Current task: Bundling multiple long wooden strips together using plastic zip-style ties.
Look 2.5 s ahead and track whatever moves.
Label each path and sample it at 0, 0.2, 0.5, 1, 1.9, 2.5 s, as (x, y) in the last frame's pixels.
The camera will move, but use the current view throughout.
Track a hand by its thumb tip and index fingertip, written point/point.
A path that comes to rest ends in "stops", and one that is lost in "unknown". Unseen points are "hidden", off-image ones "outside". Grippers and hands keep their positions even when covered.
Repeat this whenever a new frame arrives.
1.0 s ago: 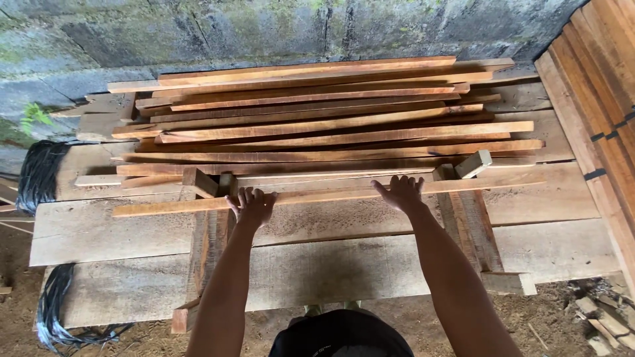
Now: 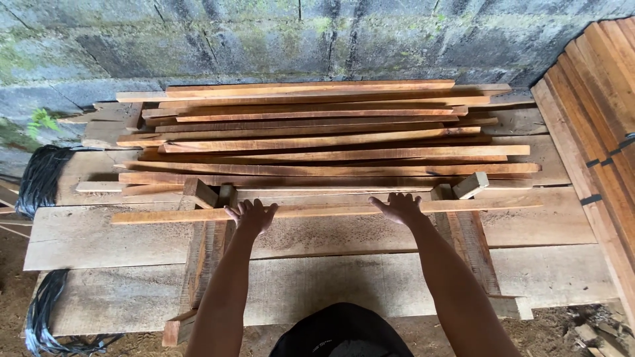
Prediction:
left hand: (275, 205)/(257, 203) (275, 205)/(256, 203) (275, 204)/(256, 203) (275, 205)/(256, 205) (275, 207)/(258, 207) (267, 170)/(263, 165)
right hand: (370, 200)/(390, 205) (369, 200)/(390, 207) (369, 199)/(390, 208) (369, 200)/(389, 207) (374, 194)/(394, 214) (380, 168)/(386, 166)

